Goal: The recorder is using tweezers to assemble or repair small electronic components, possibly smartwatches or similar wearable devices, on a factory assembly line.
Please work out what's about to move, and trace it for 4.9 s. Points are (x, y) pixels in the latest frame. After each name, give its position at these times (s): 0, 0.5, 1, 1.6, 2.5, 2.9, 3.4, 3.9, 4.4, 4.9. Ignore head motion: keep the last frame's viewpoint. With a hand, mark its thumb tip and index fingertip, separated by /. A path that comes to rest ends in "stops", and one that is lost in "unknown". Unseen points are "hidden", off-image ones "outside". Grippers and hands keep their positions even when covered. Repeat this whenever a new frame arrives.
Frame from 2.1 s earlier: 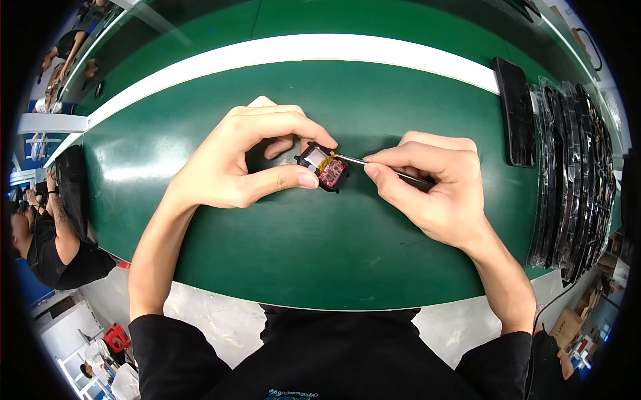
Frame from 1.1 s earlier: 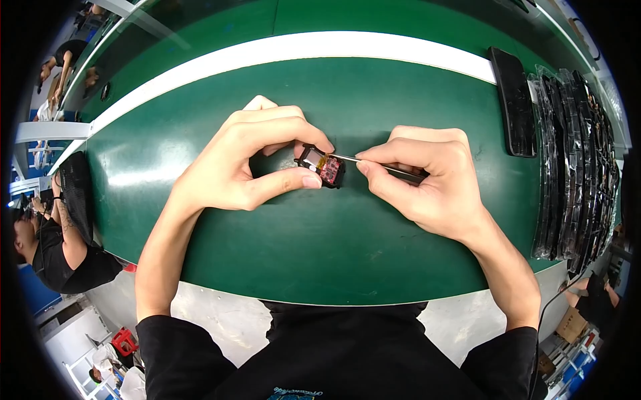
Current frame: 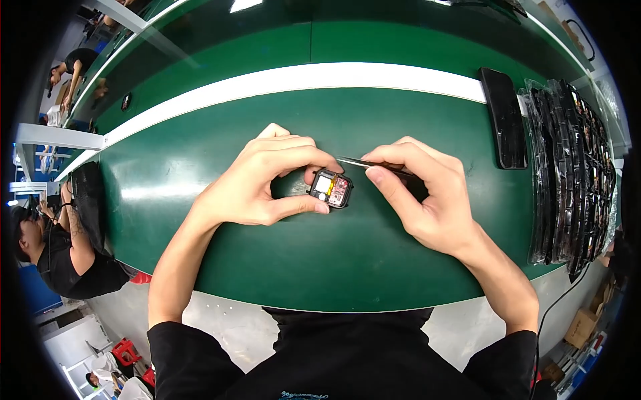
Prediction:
metal tweezers: (379, 167) (373, 192) (380, 184) (589, 183) (383, 157) (366, 175) (369, 179) (369, 180) (446, 169) (589, 171)
open black smartwatch case with red circuit board: (330, 188) (349, 197) (368, 191) (591, 191) (589, 173) (589, 173) (589, 173) (589, 173) (589, 173) hidden
open black smartwatch case with red circuit board: (126, 101) (126, 101) (126, 101) (136, 92) (300, 178) (312, 168) (312, 166) (314, 168) (310, 170) (309, 175)
left hand: (320, 215)/(337, 172) (331, 218)/(353, 170) (211, 93)/(210, 81) (144, 86)/(133, 82) (313, 192)/(307, 139) (303, 192)/(302, 152) (294, 194)/(292, 152) (295, 194)/(295, 151) (294, 190)/(293, 151) (299, 186)/(297, 149)
right hand: (375, 174)/(368, 161) (357, 217)/(355, 180) (370, 212)/(381, 174) (580, 183)/(588, 176) (379, 166)/(373, 154) (355, 181)/(352, 166) (362, 183)/(359, 172) (358, 184)/(355, 172) (436, 168)/(451, 164) (576, 171)/(584, 174)

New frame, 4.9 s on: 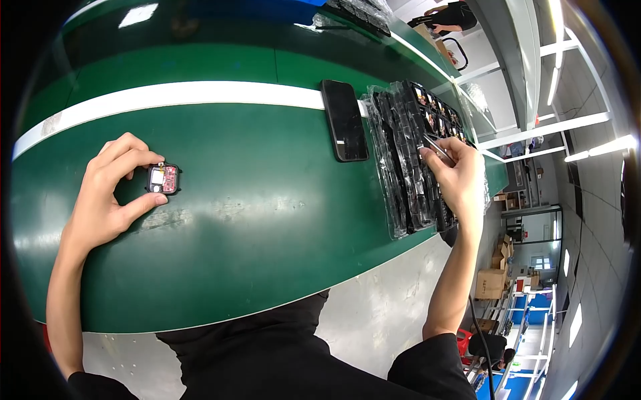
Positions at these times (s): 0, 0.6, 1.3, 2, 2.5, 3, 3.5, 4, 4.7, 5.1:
metal tweezers: (439, 150) (430, 150) (425, 149) (428, 137) (419, 133) (414, 133) (410, 135) (409, 138) (417, 145) (414, 150)
open black smartwatch case with red circuit board: (163, 179) (164, 181) (164, 180) (162, 184) (160, 188) (158, 188) (158, 190) (155, 192) (163, 187) (162, 182)
right hand: (424, 152)/(435, 153) (423, 156)/(435, 150) (413, 160)/(437, 144) (404, 165)/(433, 131) (401, 174)/(421, 129) (401, 174)/(418, 131) (399, 186)/(413, 136) (400, 184)/(415, 137) (409, 184)/(417, 144) (408, 183)/(413, 145)

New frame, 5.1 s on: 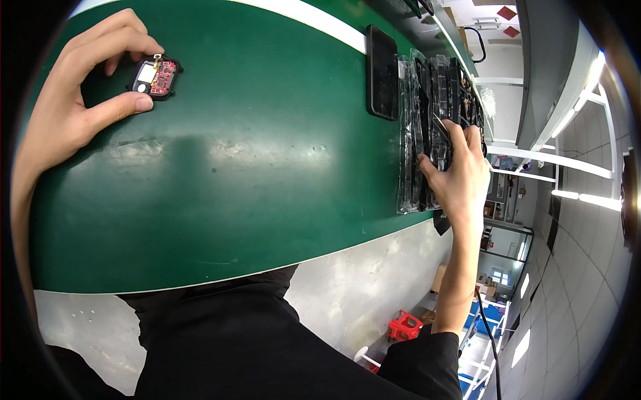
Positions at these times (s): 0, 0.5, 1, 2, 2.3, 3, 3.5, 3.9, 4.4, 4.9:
metal tweezers: (444, 128) (447, 133) (448, 133) (464, 160) (329, 148) (224, 103) (219, 102) (210, 95) (217, 96) (217, 102)
open black smartwatch case with red circuit board: (155, 77) (156, 78) (156, 79) (145, 77) (169, 97) (161, 100) (161, 99) (162, 95) (159, 97) (153, 105)
left hand: (130, 111)/(142, 58) (126, 114)/(140, 59) (123, 113)/(140, 59) (117, 113)/(133, 56) (153, 130)/(170, 71) (144, 134)/(164, 76) (144, 135)/(166, 74) (148, 128)/(168, 69) (140, 129)/(162, 70) (136, 140)/(161, 80)
right hand: (427, 159)/(445, 123) (431, 161)/(446, 127) (435, 160)/(446, 128) (449, 156)/(460, 140) (348, 156)/(335, 161) (218, 103)/(214, 100) (207, 104)/(205, 95) (212, 105)/(211, 82) (207, 99)/(205, 84) (208, 103)/(205, 96)

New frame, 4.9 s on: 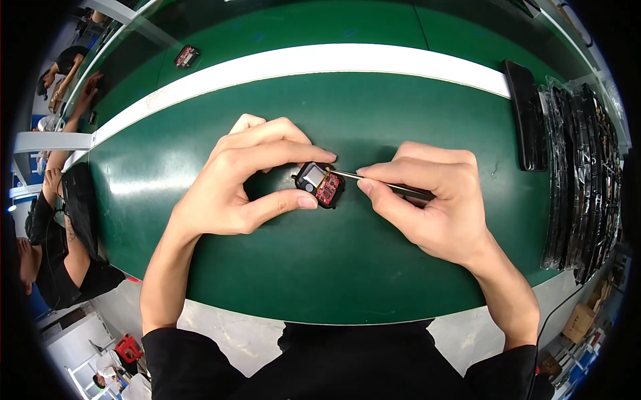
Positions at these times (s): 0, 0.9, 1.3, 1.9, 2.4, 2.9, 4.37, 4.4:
open black smartwatch case with red circuit board: (319, 184) (320, 185) (319, 187) (321, 187) (328, 178) stops
left hand: (308, 214)/(321, 159) (311, 214)/(318, 168) (311, 212)/(316, 168) (311, 212)/(321, 165) (318, 205)/(326, 154) stops

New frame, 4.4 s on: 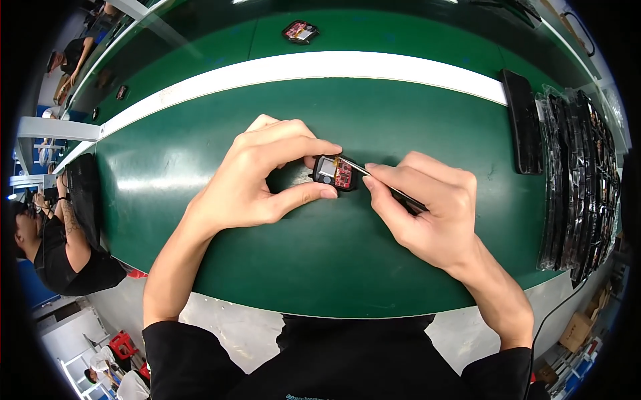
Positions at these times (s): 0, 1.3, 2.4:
metal tweezers: (384, 185) (361, 176) (599, 227)
open black smartwatch case with red circuit board: (335, 172) (336, 176) (593, 215)
open black smartwatch case with red circuit board: (301, 32) (301, 32) (359, 31)
left hand: (324, 199)/(334, 151) (329, 206)/(330, 149) (369, 38)/(360, 12)
right hand: (377, 183)/(376, 175) (344, 206)/(347, 164) (587, 221)/(599, 215)

